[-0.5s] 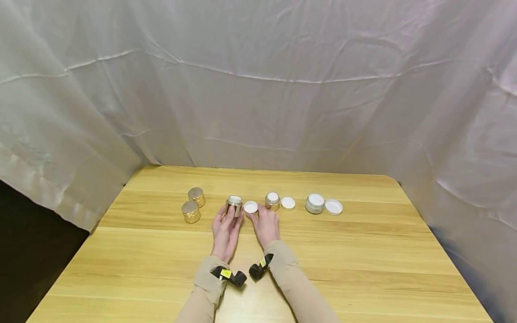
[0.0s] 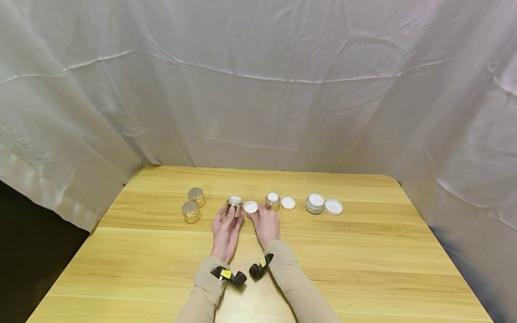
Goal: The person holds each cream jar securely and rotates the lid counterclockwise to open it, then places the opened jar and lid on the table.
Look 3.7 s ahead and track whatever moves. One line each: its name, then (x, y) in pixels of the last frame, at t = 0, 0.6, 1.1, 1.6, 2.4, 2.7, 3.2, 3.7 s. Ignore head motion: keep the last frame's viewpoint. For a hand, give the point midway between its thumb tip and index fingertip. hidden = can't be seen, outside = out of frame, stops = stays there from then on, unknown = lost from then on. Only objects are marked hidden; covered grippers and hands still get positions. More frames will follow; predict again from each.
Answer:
right hand: (252, 211) (253, 214) (246, 218) (251, 228) (260, 240) (260, 240) unknown

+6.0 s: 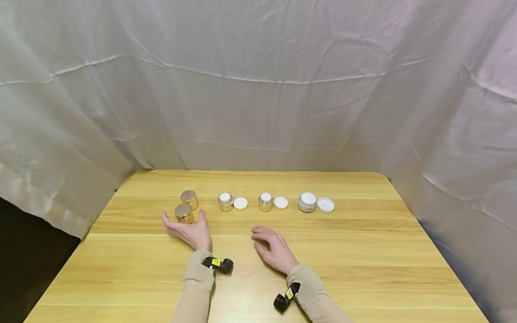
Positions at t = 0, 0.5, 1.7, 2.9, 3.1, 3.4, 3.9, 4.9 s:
gold cream jar: (185, 216) (187, 216) (202, 218) (237, 212) (244, 214) (250, 215) (255, 217) (268, 231)
gold lid with white lining: (183, 210) (185, 211) (201, 212) (237, 205) (244, 206) (251, 207) (257, 208) (273, 224)
left hand: (184, 210) (186, 211) (199, 211) (241, 212) (247, 213) (254, 212) (255, 213) (271, 223)
right hand: (254, 240) (254, 240) (275, 225) (288, 218) (289, 217) (288, 217) (284, 219) (276, 224)

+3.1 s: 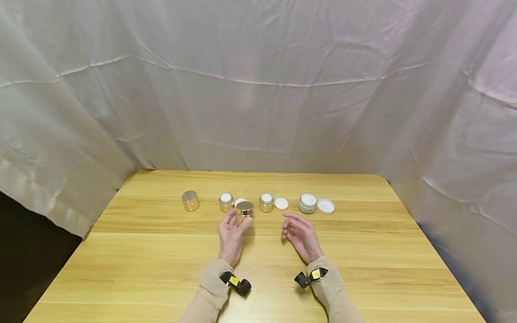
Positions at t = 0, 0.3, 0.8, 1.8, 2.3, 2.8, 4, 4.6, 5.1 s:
gold cream jar: (245, 214) (251, 215) (256, 217) (268, 231) stops
gold lid with white lining: (245, 206) (252, 208) (257, 208) (274, 225) stops
left hand: (248, 213) (254, 212) (256, 213) (271, 224) (271, 224) (269, 225) stops
right hand: (289, 217) (289, 218) (285, 219) (276, 225) (275, 224) stops

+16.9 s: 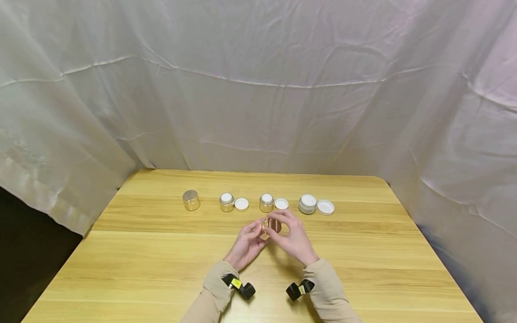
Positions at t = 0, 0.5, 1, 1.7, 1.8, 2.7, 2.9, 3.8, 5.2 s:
gold lid with white lining: (273, 224) (274, 224) (274, 222) (278, 219) (282, 219) stops
right hand: (268, 223) (268, 222) (269, 223) (276, 219) (279, 218) (286, 219) stops

